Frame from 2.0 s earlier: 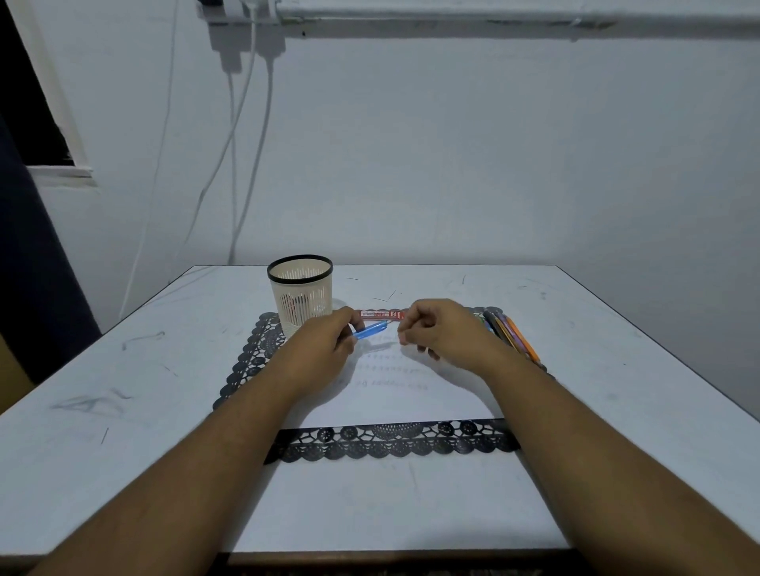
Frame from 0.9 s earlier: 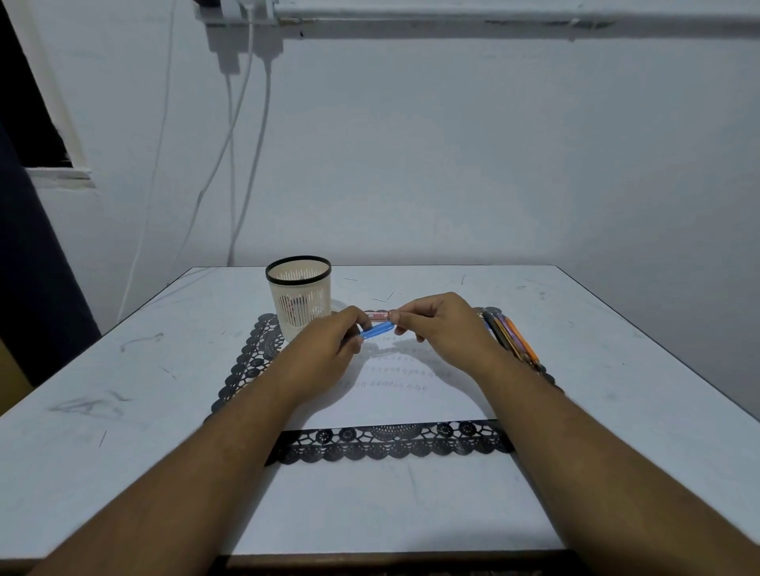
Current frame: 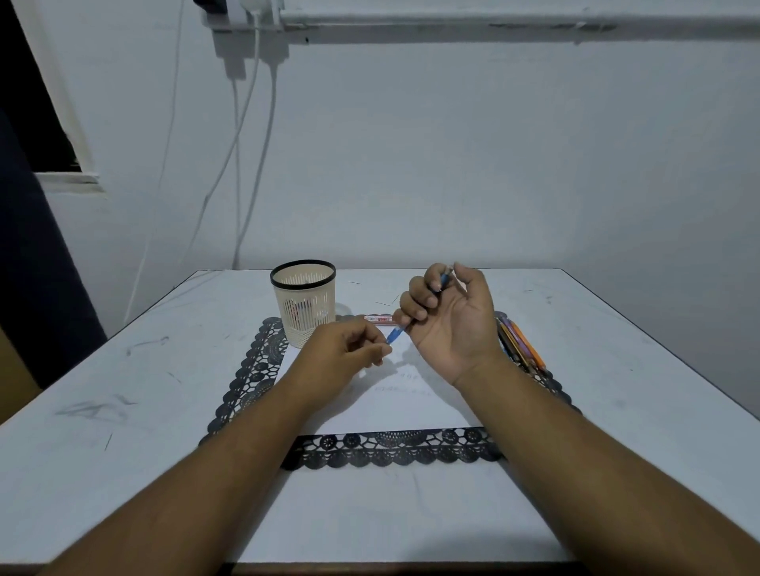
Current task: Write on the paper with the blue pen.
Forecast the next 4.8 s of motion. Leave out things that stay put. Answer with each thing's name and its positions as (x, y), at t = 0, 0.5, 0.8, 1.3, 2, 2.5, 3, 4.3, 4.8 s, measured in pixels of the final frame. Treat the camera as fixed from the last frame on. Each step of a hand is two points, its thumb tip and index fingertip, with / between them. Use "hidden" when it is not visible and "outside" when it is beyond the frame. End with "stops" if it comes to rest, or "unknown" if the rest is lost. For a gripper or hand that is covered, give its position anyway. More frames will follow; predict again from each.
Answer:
right hand: (447, 266)/(437, 291) (453, 269)/(446, 294) (454, 270)/(447, 296) (451, 274)/(450, 297) (451, 274)/(449, 298) (450, 273)/(450, 298) (450, 275)/(450, 300) (463, 273)/(462, 296) (465, 271)/(459, 297)

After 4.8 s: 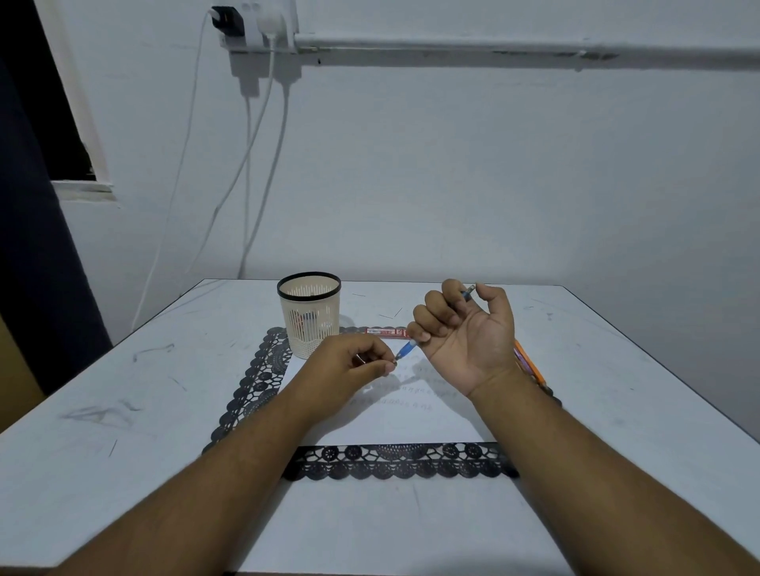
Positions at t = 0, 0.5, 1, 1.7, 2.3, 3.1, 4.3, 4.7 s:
blue pen: (435, 324) (425, 317) (474, 308) (535, 334) (367, 360) (363, 364) (369, 363) (374, 363)
left hand: (391, 365)/(393, 366) (383, 354)/(387, 359) (355, 344)/(358, 364) (336, 342)/(336, 370) (308, 357)/(311, 379) (314, 359)/(310, 382) stops
right hand: (467, 287)/(461, 313) (434, 288)/(430, 300) (434, 325)/(428, 324) (487, 343)/(491, 335) (341, 394)/(340, 390) (337, 398)/(340, 394) (343, 397)/(347, 397) (348, 394)/(353, 394)

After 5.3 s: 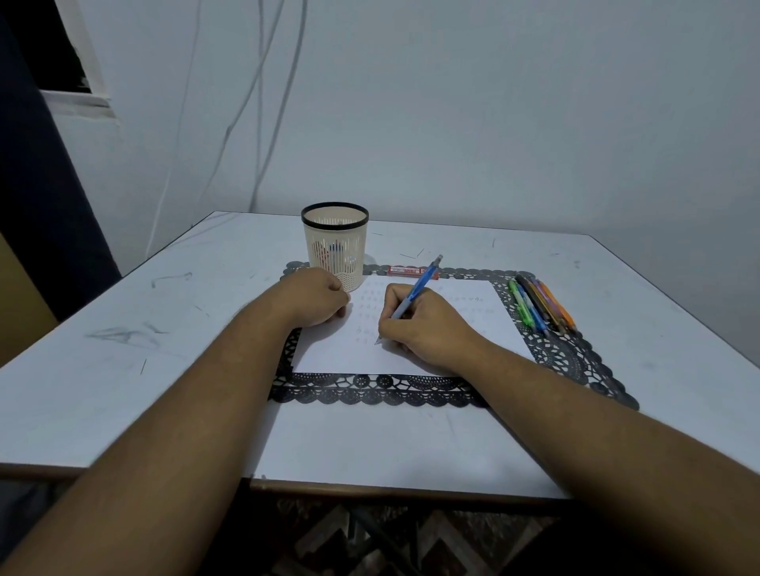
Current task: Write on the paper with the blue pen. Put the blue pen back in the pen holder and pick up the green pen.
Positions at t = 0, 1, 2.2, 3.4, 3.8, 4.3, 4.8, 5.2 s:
blue pen: (412, 296) (417, 294) (419, 294) (458, 270) (446, 236) (372, 175) (349, 224) (330, 244)
left hand: (339, 296)/(339, 316) (340, 294)/(337, 313) (341, 294)/(340, 313) (338, 240)/(328, 266) (342, 254)/(287, 203) (349, 277)/(295, 224) (349, 273)/(300, 226) (340, 241)/(309, 182)
right hand: (381, 329)/(391, 329) (387, 327)/(398, 327) (391, 325)/(405, 326) (432, 276)/(419, 283) (443, 230)/(443, 227) (378, 167)/(383, 135) (356, 203)/(348, 201) (401, 233)/(402, 238)

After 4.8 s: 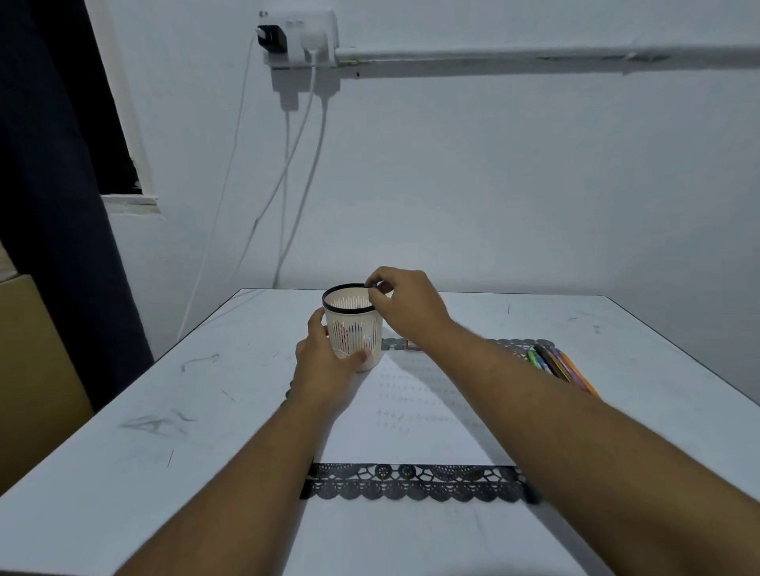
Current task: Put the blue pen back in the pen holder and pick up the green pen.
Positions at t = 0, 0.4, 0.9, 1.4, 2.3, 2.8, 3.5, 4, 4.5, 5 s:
blue pen: (367, 304) (350, 324) stops
green pen: (533, 359) (533, 359) (533, 359) (532, 362) (530, 366) (541, 368) (504, 343) (426, 391) (423, 384) (425, 384)
left hand: (368, 352)/(321, 308) (360, 326)/(330, 276) (415, 381)/(395, 400) (413, 383)/(394, 404) (413, 386)/(395, 406) (415, 385)/(397, 406) (421, 380)/(408, 396) (420, 384)/(421, 387) (417, 382)/(414, 382) (420, 380)/(416, 383)
right hand: (374, 287)/(366, 285) (417, 315)/(418, 320) (456, 386)/(472, 399) (542, 378)/(544, 377) (547, 378)/(546, 372) (548, 375)/(554, 377) (516, 351)/(524, 360) (452, 380)/(450, 378) (458, 382)/(456, 382) (464, 383)/(464, 386)

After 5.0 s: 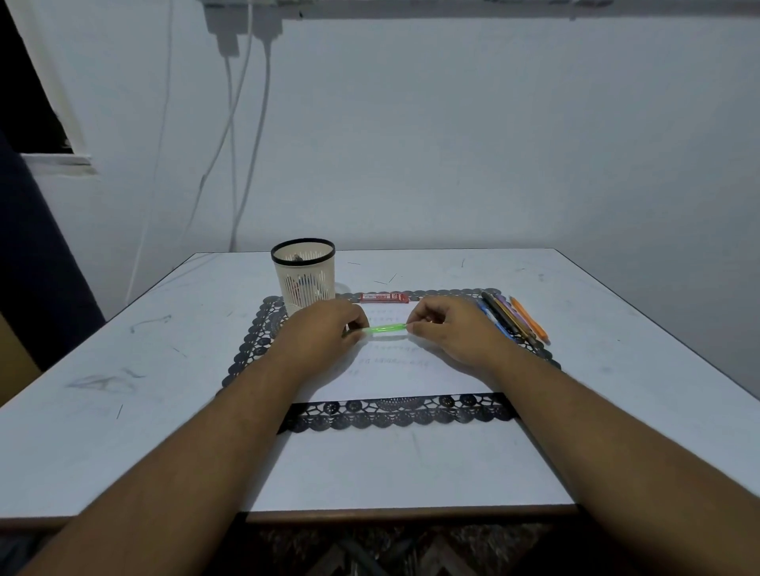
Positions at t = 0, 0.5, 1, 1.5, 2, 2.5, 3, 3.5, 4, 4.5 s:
green pen: (373, 329) (365, 328) (368, 333) (374, 326) (368, 330) (384, 359) (379, 347) (377, 347) (380, 346) (374, 346)
small silver pen cap: (410, 325) (415, 323) (398, 340) stops
left hand: (368, 326)/(364, 329) (360, 329)/(355, 334) (362, 330)/(360, 335) (365, 324)/(365, 328) (357, 331)/(359, 333) (376, 359)/(377, 357) (377, 345)/(376, 345) (375, 348)/(372, 346) (378, 342)/(376, 339) (379, 314)/(381, 295)
right hand: (410, 327)/(410, 329) (421, 323)/(420, 329) (415, 328)/(411, 332) (414, 320)/(414, 325) (431, 312)/(428, 319) (403, 344)/(404, 348) (417, 296)/(412, 298) (403, 305)/(402, 303) (409, 302)/(407, 300) (392, 299)/(388, 299)

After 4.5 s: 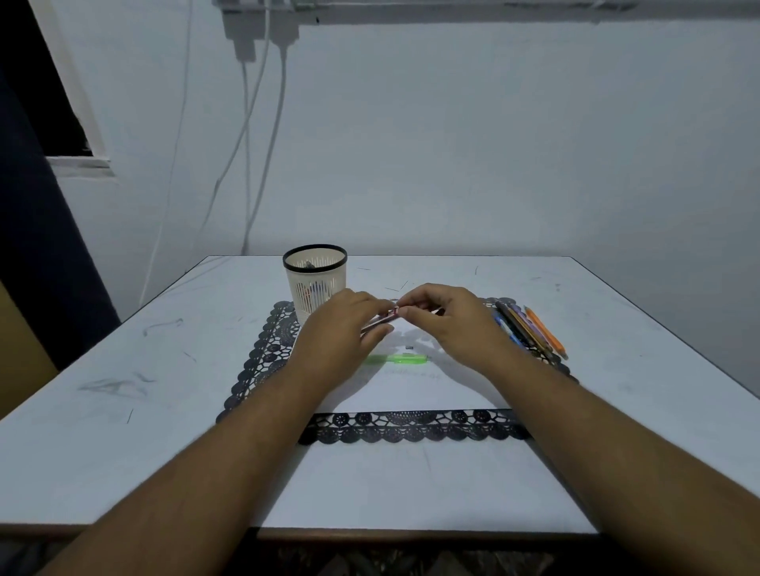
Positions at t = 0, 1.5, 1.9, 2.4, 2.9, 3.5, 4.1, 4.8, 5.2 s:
red pencil lead case: (384, 317) (387, 293) (385, 292) (375, 306) (385, 310) (392, 311) (391, 312) (389, 314) (381, 318)
left hand: (390, 324)/(393, 304) (389, 303)/(386, 279) (386, 297)/(380, 279) (377, 314)/(383, 304) (386, 315)/(395, 308) (386, 323)/(391, 314) (385, 328)/(388, 315) (385, 331)/(388, 316) (383, 331)/(386, 311)
right hand: (404, 309)/(400, 308) (395, 313)/(383, 314) (398, 312)/(386, 315) (412, 296)/(411, 302) (412, 304)/(408, 301) (415, 304)/(417, 301) (415, 298)/(416, 300) (411, 304)/(412, 299) (438, 279)/(440, 281)

